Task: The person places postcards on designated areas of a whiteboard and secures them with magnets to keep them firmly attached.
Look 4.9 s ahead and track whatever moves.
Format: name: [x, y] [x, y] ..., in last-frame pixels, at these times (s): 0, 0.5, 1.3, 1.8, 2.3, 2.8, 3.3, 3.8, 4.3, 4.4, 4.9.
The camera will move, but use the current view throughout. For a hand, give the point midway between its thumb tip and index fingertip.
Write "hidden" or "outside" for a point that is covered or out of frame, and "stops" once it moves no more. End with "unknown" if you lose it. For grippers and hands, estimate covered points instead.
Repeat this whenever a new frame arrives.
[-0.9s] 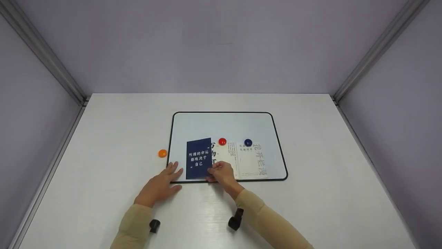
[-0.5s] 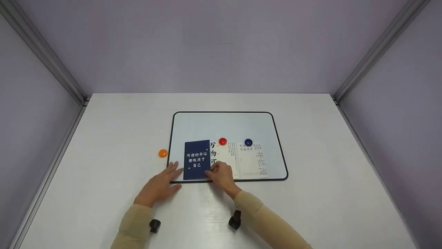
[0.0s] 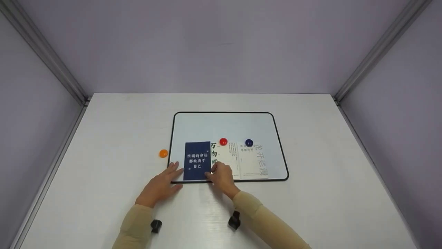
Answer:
right hand: [209, 172] [209, 172] [209, 177] [208, 179] stops

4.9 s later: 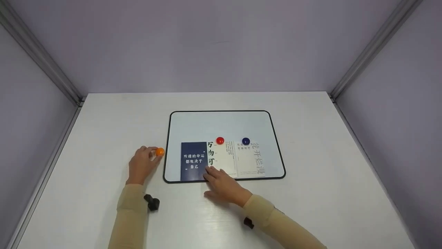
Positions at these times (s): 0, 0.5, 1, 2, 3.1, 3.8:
round orange magnet: [160, 151] [162, 147] [170, 143] [185, 139] [194, 141] [194, 142]
left hand: [161, 152] [163, 147] [171, 144] [185, 140] [194, 141] [195, 142]

